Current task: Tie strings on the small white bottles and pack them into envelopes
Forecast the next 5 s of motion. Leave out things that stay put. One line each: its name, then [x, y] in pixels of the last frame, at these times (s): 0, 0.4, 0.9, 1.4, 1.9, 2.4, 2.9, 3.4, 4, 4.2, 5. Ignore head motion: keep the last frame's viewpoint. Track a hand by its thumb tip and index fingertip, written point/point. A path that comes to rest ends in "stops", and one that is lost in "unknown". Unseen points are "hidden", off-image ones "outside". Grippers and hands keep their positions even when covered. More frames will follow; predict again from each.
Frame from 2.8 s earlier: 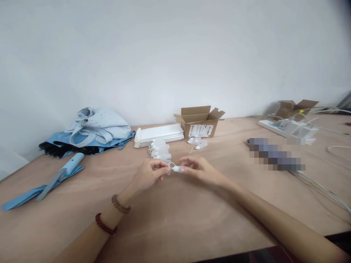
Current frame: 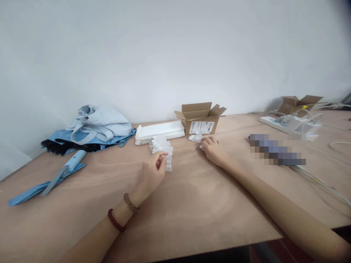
small white bottle with string: [203, 145] [203, 144] [184, 160] [186, 159] [185, 164] [185, 164] [184, 166] [183, 167] [182, 164] [182, 165] [180, 162]
left hand: [166, 159]/[168, 156] [169, 160]/[171, 158] [172, 160]/[175, 163] [174, 161]/[174, 168] [175, 160]/[174, 169] [175, 160]/[173, 169] [177, 162]/[174, 170] [178, 163]/[176, 172] [175, 162]/[174, 168] [175, 163]/[174, 170] [175, 160]/[174, 166]
right hand: [203, 148]/[200, 145] [206, 146]/[201, 143] [185, 161]/[180, 159] [186, 159]/[181, 159] [185, 163]/[181, 164] [184, 164]/[180, 166] [182, 166]/[179, 167] [182, 166]/[178, 167] [181, 163]/[177, 163] [181, 165]/[177, 164] [180, 162]/[177, 159]

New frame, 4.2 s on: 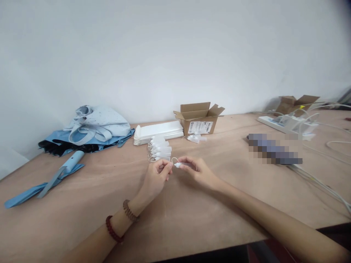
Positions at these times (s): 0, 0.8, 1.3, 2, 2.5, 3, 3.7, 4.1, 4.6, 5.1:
small white bottle with string: [180, 165] [178, 162] [162, 169] [162, 169] hidden hidden hidden hidden hidden hidden
small white bottle with string: hidden hidden hidden [197, 142] [187, 151] [184, 155] [183, 156] [184, 155] [182, 156] [181, 157]
left hand: [173, 163]/[172, 171] [173, 161]/[172, 167] [155, 156]/[154, 160] [154, 152]/[153, 160] [168, 162]/[170, 157] [171, 163]/[172, 168] [173, 164]/[171, 170] [170, 164]/[171, 162] [171, 163]/[169, 163] [172, 163]/[168, 160]
right hand: [179, 165]/[175, 165] [178, 163]/[175, 160] [195, 148]/[192, 140] [199, 145]/[195, 144] [193, 149]/[191, 148] [190, 151]/[189, 153] [189, 153]/[188, 154] [190, 151]/[189, 153] [189, 152]/[189, 153] [187, 152]/[187, 154]

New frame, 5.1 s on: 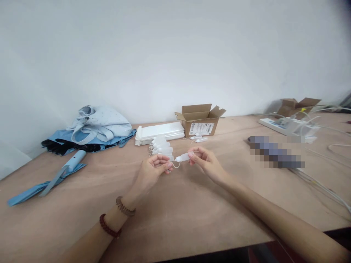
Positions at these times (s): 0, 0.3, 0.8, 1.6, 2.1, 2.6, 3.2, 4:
small white bottle with string: [183, 158] [184, 157] [184, 157] [183, 162] [183, 164] [182, 165] [182, 160] [181, 160]
left hand: [174, 164]/[169, 161] [174, 164]/[169, 161] [174, 165]/[169, 161] [175, 169]/[172, 162] [174, 171]/[172, 164] [175, 170]/[171, 165] [173, 164]/[173, 168] [171, 163]/[170, 170]
right hand: [189, 153]/[189, 155] [191, 152]/[190, 154] [192, 153]/[190, 155] [188, 157]/[188, 160] [187, 159]/[188, 162] [186, 160]/[187, 163] [188, 156]/[189, 161] [187, 155]/[188, 160]

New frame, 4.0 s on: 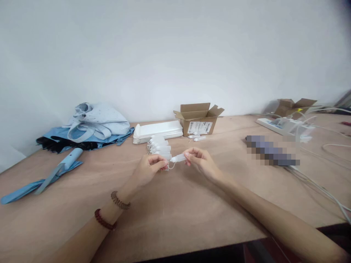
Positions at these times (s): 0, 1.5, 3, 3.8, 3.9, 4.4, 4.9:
small white bottle with string: [178, 159] [164, 158] hidden hidden hidden hidden hidden
small white bottle with string: hidden [199, 139] [178, 157] stops
left hand: [168, 161]/[168, 168] [165, 169]/[161, 165] [166, 155]/[168, 159] [169, 157]/[170, 160] [168, 157]/[169, 161] [168, 160]/[169, 166] [170, 161]/[169, 158]
right hand: [185, 153]/[186, 158] [204, 143]/[200, 137] [178, 155]/[175, 159] [178, 156]/[175, 160] stops

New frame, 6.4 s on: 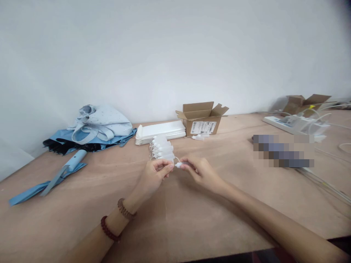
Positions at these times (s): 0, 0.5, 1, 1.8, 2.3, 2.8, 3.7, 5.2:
small white bottle with string: [181, 165] [183, 162] [176, 159] [166, 161] hidden hidden hidden hidden
small white bottle with string: hidden hidden hidden hidden [197, 137] [196, 139] [191, 149] [185, 161]
left hand: [174, 165]/[175, 168] [173, 162]/[174, 168] [167, 160]/[167, 163] [152, 154]/[154, 152] [169, 172]/[166, 165] [169, 171]/[164, 167] [169, 163]/[171, 159] [172, 163]/[174, 165]
right hand: [182, 165]/[178, 166] [183, 161]/[180, 165] [182, 164]/[179, 159] [198, 145]/[196, 141] [198, 139]/[197, 137] [197, 141]/[197, 139] [193, 145]/[193, 152] [186, 151]/[190, 166]

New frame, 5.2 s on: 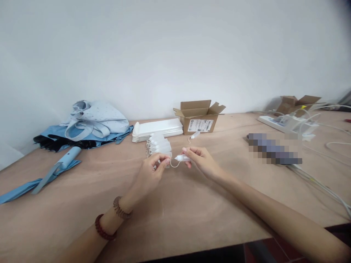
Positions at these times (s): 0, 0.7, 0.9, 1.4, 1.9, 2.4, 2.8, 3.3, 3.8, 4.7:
small white bottle with string: [183, 158] [181, 161] [181, 162] [182, 159] [179, 162] [172, 152] [167, 155] [165, 153] [164, 158] [164, 158]
left hand: [169, 160]/[171, 162] [169, 163]/[172, 166] [169, 164]/[172, 168] [170, 164]/[172, 159] [168, 162]/[170, 166] [157, 153]/[157, 154] [157, 151]/[156, 152] [155, 155]/[154, 155] [152, 157]/[153, 157] [157, 158]/[161, 156]
right hand: [184, 148]/[187, 163] [181, 151]/[182, 163] [181, 153]/[181, 164] [182, 150]/[187, 162] [180, 153]/[180, 162] [180, 155]/[175, 151] [177, 158]/[174, 152] [176, 160]/[173, 153] [176, 163]/[172, 155] [196, 137]/[195, 136]

